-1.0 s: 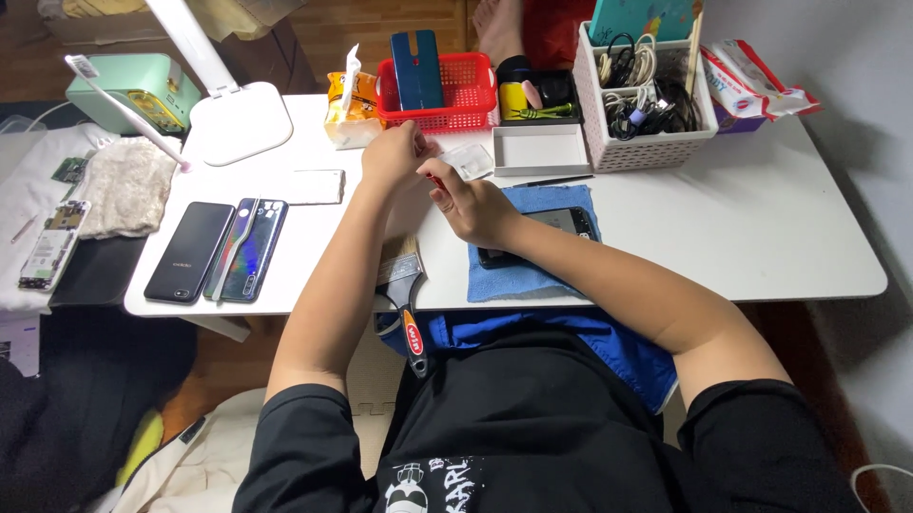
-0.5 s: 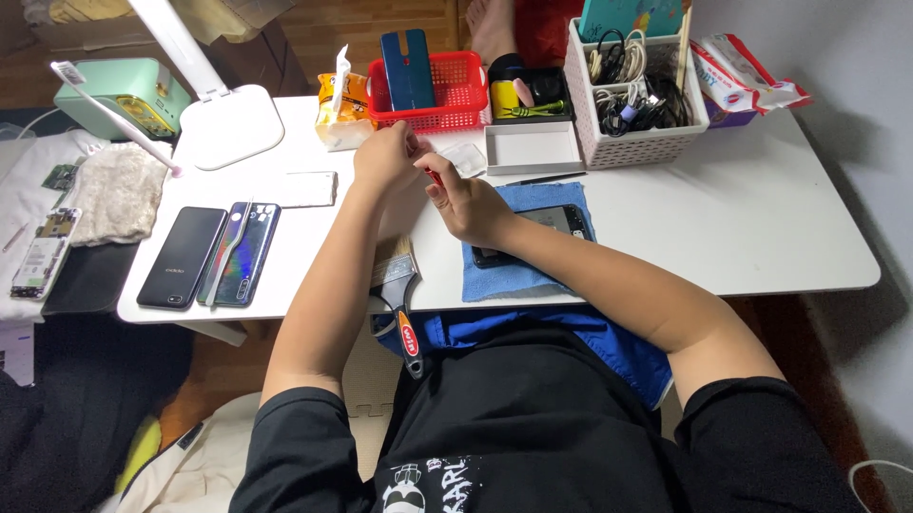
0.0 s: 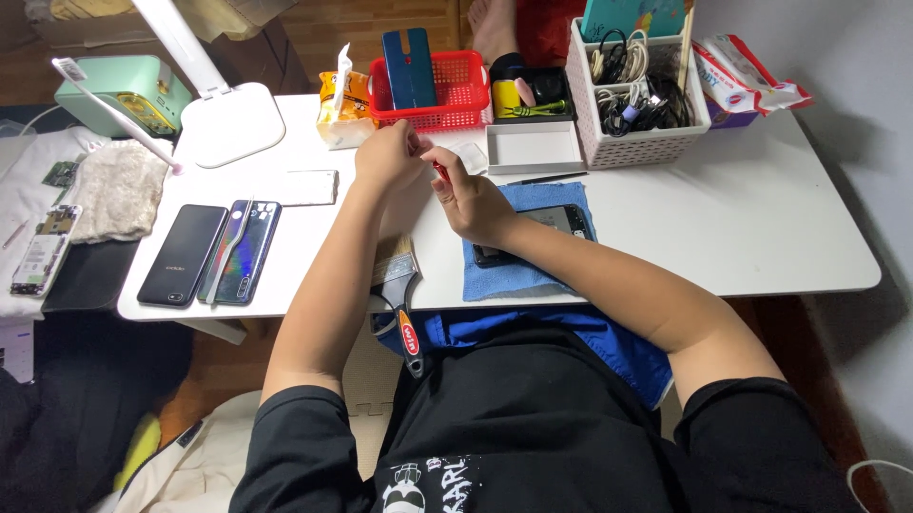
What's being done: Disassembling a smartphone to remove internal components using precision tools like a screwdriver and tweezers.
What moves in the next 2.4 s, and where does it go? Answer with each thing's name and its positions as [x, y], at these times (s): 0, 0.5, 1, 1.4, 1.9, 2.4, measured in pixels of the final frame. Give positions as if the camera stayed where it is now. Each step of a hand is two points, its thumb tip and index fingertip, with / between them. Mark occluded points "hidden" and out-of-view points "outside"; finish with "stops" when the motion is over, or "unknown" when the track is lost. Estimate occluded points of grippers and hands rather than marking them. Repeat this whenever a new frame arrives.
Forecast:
red precision screwdriver: [442, 174] [462, 152] [464, 159] [467, 176] [462, 192] [462, 191]
right hand: [434, 180]/[420, 159] [457, 153]/[444, 134] [463, 148]/[449, 149] [455, 145]/[451, 164] [444, 170]/[449, 185] [445, 170]/[448, 185]

